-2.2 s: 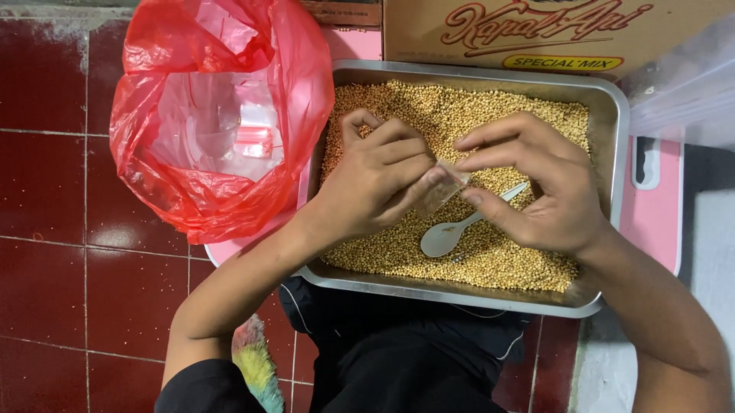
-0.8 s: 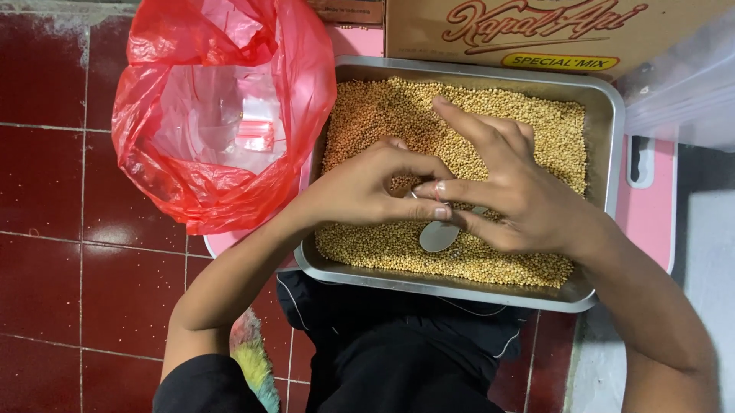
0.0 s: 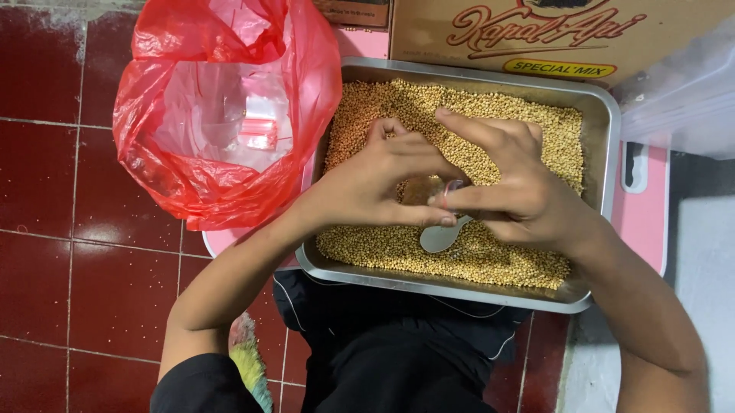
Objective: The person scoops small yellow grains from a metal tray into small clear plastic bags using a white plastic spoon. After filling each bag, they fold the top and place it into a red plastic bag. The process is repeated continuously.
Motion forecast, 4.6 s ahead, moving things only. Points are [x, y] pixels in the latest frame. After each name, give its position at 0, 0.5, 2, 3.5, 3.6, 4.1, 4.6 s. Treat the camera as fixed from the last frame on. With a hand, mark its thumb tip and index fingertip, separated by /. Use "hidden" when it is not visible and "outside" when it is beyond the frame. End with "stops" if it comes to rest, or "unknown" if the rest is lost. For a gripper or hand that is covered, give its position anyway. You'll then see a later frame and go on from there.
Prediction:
white plastic spoon: [458, 225] [462, 222] [509, 164] [491, 191] stops
small clear zip bag: [434, 193] [435, 196] [436, 175] [445, 165] [446, 170] [434, 184] [448, 172]
left hand: [449, 226]/[461, 186] [446, 229]/[475, 178] [448, 195]/[453, 156] [445, 185]/[469, 152] [439, 189]/[466, 155] [441, 198]/[463, 187] [447, 188]/[446, 165]
right hand: [471, 196]/[435, 202] [489, 230]/[478, 214] [549, 149]/[547, 151] [496, 196]/[485, 177] [472, 194]/[459, 173] [454, 206]/[443, 192] [461, 188]/[457, 174]

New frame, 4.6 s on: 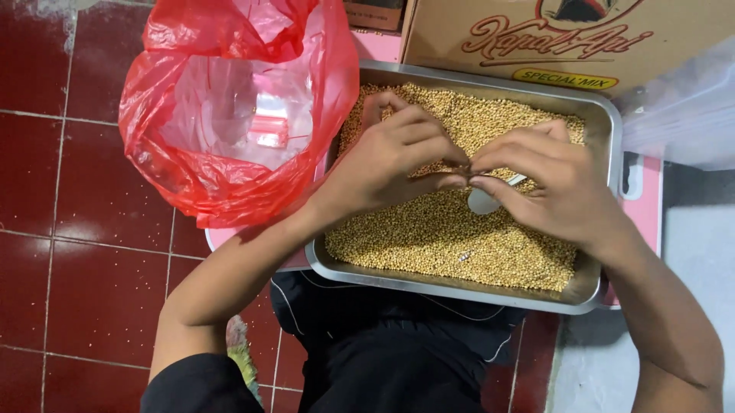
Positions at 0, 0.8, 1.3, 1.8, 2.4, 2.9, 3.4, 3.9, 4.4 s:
small clear zip bag: [463, 171] [481, 177] hidden hidden hidden hidden hidden hidden hidden
small clear zip bag: hidden hidden hidden hidden [453, 158] [471, 127] [462, 140] [450, 166] [462, 147]
left hand: [463, 187]/[463, 164] [465, 191]/[474, 162] [275, 153]/[264, 107] [260, 123]/[254, 127] [423, 161]/[445, 145] [453, 135]/[485, 91] [453, 140]/[475, 86] [478, 182]/[467, 157] [462, 160]/[466, 148]
right hand: [474, 187]/[471, 174] [507, 179]/[499, 170] [734, 157]/[733, 131] [702, 174]/[721, 145] [470, 192]/[491, 152] [466, 159]/[477, 114] [479, 135]/[477, 128] [464, 165]/[471, 168] [486, 163]/[468, 144]

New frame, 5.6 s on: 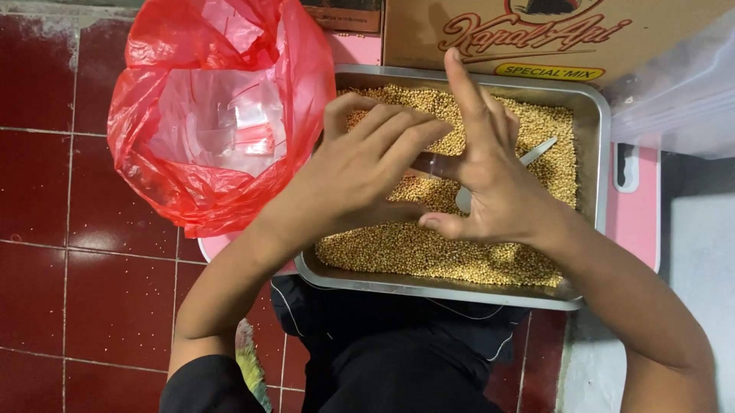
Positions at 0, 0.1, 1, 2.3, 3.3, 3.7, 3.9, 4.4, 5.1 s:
white plastic spoon: [523, 161] [523, 161] [523, 161] [495, 191] [458, 208] [519, 178] [497, 171] [490, 159] [505, 212]
small clear zip bag: [425, 166] [423, 171] [425, 209] [424, 194] [409, 183] [427, 176] [426, 178] [422, 174] [427, 170]
left hand: [425, 206]/[440, 128] [433, 195]/[415, 154] [440, 247]/[437, 209] [435, 239]/[463, 178] [413, 196]/[423, 169] [428, 213]/[441, 167] [430, 215]/[432, 177] [431, 211]/[418, 186] [434, 205]/[457, 164]
right hand: [419, 218]/[401, 172] [422, 225]/[435, 197] [432, 269]/[435, 219] [504, 198]/[512, 187] [485, 223]/[478, 208] [551, 191]/[548, 174] [528, 189]/[527, 167] [518, 166]/[526, 151] [543, 224]/[534, 204]

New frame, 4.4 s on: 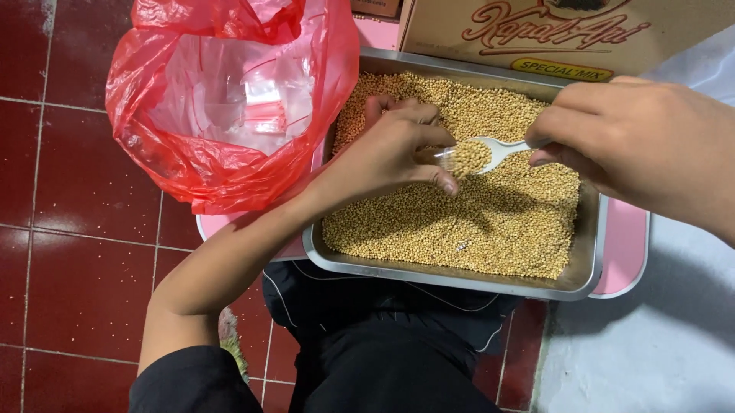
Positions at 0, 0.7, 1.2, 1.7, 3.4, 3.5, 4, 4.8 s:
white plastic spoon: [505, 149] [520, 200] [486, 203] stops
small clear zip bag: [440, 159] [449, 155] [446, 172] [467, 156] hidden hidden hidden hidden
small clear zip bag: hidden hidden hidden hidden hidden hidden [267, 108] [480, 132]
left hand: [448, 196]/[433, 172] [454, 190]/[478, 150] [443, 200]/[482, 175] [461, 174]/[472, 147] [263, 117]/[256, 109] [254, 112]/[257, 111] [298, 134]/[280, 87] [504, 158]/[491, 102]
right hand: [537, 156]/[544, 142] [560, 213]/[550, 193] [464, 190]/[455, 168] [473, 168]/[483, 152] [662, 169]/[684, 142] [657, 172]/[677, 148] [603, 201]/[620, 180] [495, 116]/[495, 111]

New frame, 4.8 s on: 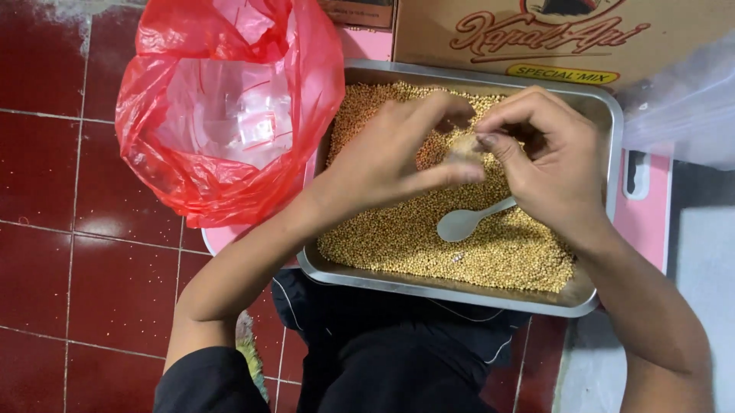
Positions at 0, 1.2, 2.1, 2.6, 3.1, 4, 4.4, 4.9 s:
white plastic spoon: [481, 213] [481, 213] [481, 213] [481, 213] [486, 213] [421, 226] [519, 195] [520, 165]
small clear zip bag: [464, 149] [462, 148] [466, 152] [456, 163] [444, 156] [438, 152] [443, 169] [453, 179]
left hand: [482, 178]/[473, 120] [461, 169]/[467, 142] [477, 156]/[454, 130] [467, 150]/[454, 121] [468, 180]/[472, 136] [452, 164]/[445, 135] [443, 184]/[442, 163] [449, 196]/[445, 185]
right hand: [482, 132]/[481, 128] [500, 152]/[487, 141] [465, 153]/[466, 156] [460, 161]/[454, 151] [510, 226]/[503, 208] [443, 232]/[432, 220] [553, 208]/[544, 189] [553, 174]/[547, 154]

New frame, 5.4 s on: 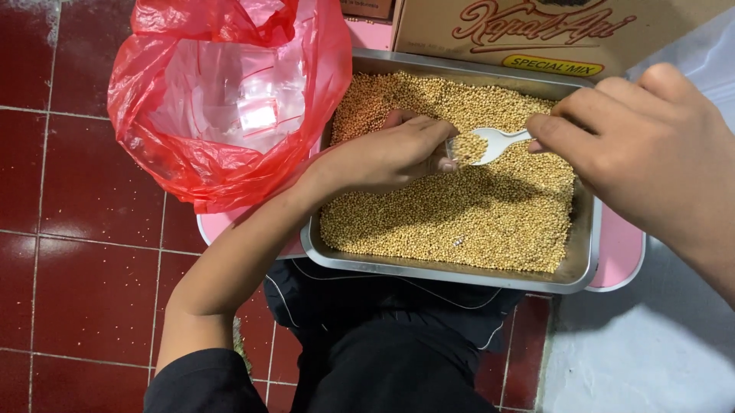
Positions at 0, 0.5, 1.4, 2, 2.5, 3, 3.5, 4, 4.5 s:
white plastic spoon: [510, 139] [519, 134] [431, 201] stops
small clear zip bag: [449, 153] [453, 148] [446, 135] [456, 146] [460, 155] [469, 146] [468, 159] [478, 156] [478, 154]
left hand: [432, 166]/[442, 157] [445, 163]/[455, 141] [444, 139]/[488, 129] [450, 173]/[461, 174] [446, 179]/[466, 185] [457, 156]/[480, 124] [467, 175]/[459, 165] [466, 159]/[451, 154] [466, 162]/[446, 149]
right hand: [543, 115]/[544, 122] [558, 99]/[549, 122] [452, 152]/[466, 123] [465, 144]/[476, 131] [475, 141]/[484, 139] [472, 148]/[478, 143] [463, 175]/[472, 158] [472, 175]/[497, 146] [488, 182]/[500, 125]

